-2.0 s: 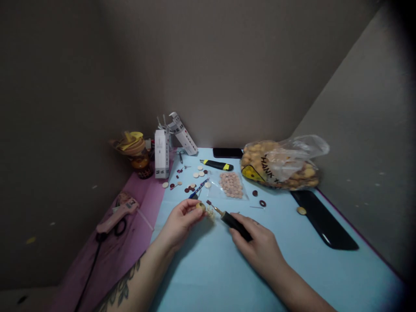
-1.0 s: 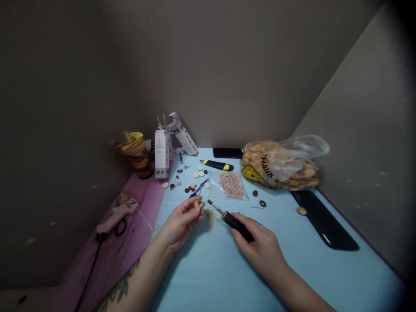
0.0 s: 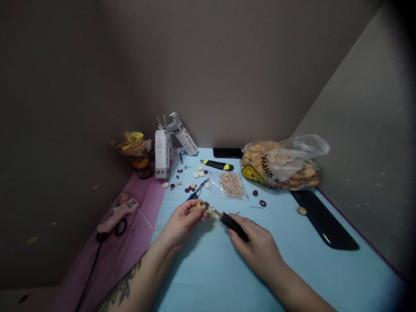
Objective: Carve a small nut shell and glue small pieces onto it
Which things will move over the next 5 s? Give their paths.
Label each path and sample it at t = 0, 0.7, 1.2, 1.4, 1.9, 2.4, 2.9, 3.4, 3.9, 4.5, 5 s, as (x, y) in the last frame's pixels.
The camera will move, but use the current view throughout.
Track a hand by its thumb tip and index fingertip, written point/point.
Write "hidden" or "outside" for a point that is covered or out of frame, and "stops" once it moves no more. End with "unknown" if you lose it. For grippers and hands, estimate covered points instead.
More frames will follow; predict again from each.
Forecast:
small hollow nut shell: (202, 206) (199, 206) (200, 207) (199, 206) (197, 205) (200, 206) (200, 207) (199, 206) (196, 204) (191, 206) (198, 205)
left hand: (204, 207)/(204, 204) (204, 208)/(201, 200) (205, 209)/(201, 204) (203, 207)/(201, 204) (204, 210)/(201, 200) (204, 208)/(200, 207) (206, 211)/(199, 204) (203, 207)/(200, 203) (201, 207)/(200, 197) (195, 204)/(194, 199) (201, 206)/(199, 200)

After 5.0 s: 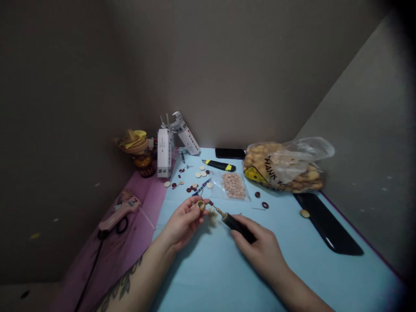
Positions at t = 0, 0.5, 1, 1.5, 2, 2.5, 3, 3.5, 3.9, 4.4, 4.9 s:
left hand: (204, 206)/(202, 200) (206, 210)/(202, 201) (203, 212)/(206, 202) (204, 213)/(207, 204) (203, 213)/(206, 205) (204, 213)/(206, 205) (204, 210)/(202, 199) (209, 216)/(206, 204) (206, 216)/(208, 206) (206, 215)/(206, 204) (205, 211)/(202, 199)

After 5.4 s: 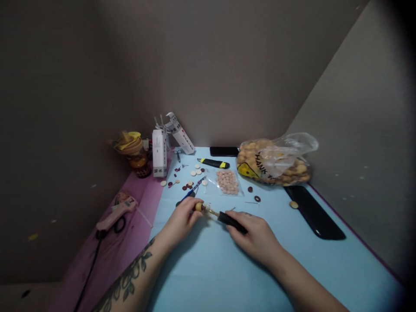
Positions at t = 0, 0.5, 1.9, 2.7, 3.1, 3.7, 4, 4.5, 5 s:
black rotary carving tool: (228, 220) (231, 218) (228, 221) (235, 215) (233, 216) (228, 220) (227, 222) (230, 218) (230, 220)
small hollow nut shell: (199, 207) (197, 205) (203, 212) (193, 201) (192, 200) (202, 210) (202, 210) (196, 203) (199, 208)
left hand: (200, 212)/(204, 204) (201, 209)/(203, 200) (204, 218)/(207, 210) (198, 205)/(195, 194) (198, 207)/(197, 194) (199, 216)/(205, 205) (198, 214)/(205, 205) (201, 208)/(200, 199) (206, 214)/(205, 206)

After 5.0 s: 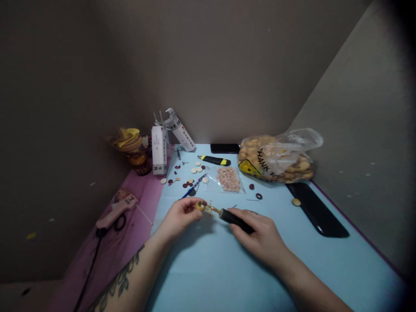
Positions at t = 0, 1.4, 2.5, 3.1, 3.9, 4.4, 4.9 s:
left hand: (206, 212)/(205, 204) (201, 211)/(205, 202) (203, 209)/(204, 195) (203, 208)/(201, 189) (203, 210)/(203, 193) (204, 211)/(198, 201) (204, 212)/(201, 203)
right hand: (234, 223)/(226, 212) (234, 224)/(225, 214) (238, 218)/(233, 207) (237, 219)/(231, 207) (238, 219)/(231, 207) (238, 219)/(231, 207) (236, 222)/(229, 211)

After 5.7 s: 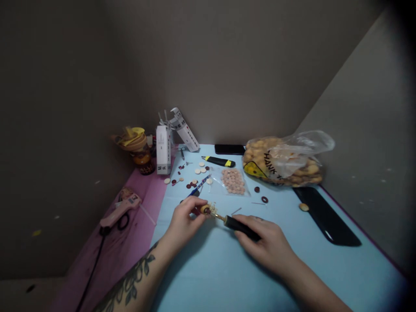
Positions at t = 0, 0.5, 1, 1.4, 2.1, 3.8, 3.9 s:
black rotary carving tool: (236, 224) (233, 223) (232, 225) (235, 222) (241, 211) (283, 211) (271, 226)
small hollow nut shell: (205, 209) (206, 209) (205, 210) (199, 205) (191, 201) stops
left hand: (205, 213)/(207, 206) (198, 214)/(206, 210) (199, 211)/(206, 209) (201, 210)/(203, 203) (183, 196)/(182, 183) unknown
right hand: (240, 230)/(231, 218) (237, 230)/(230, 217) (237, 231)/(228, 219) (240, 227)/(232, 215) (244, 216)/(238, 206) (282, 221)/(275, 208) (274, 233)/(266, 221)

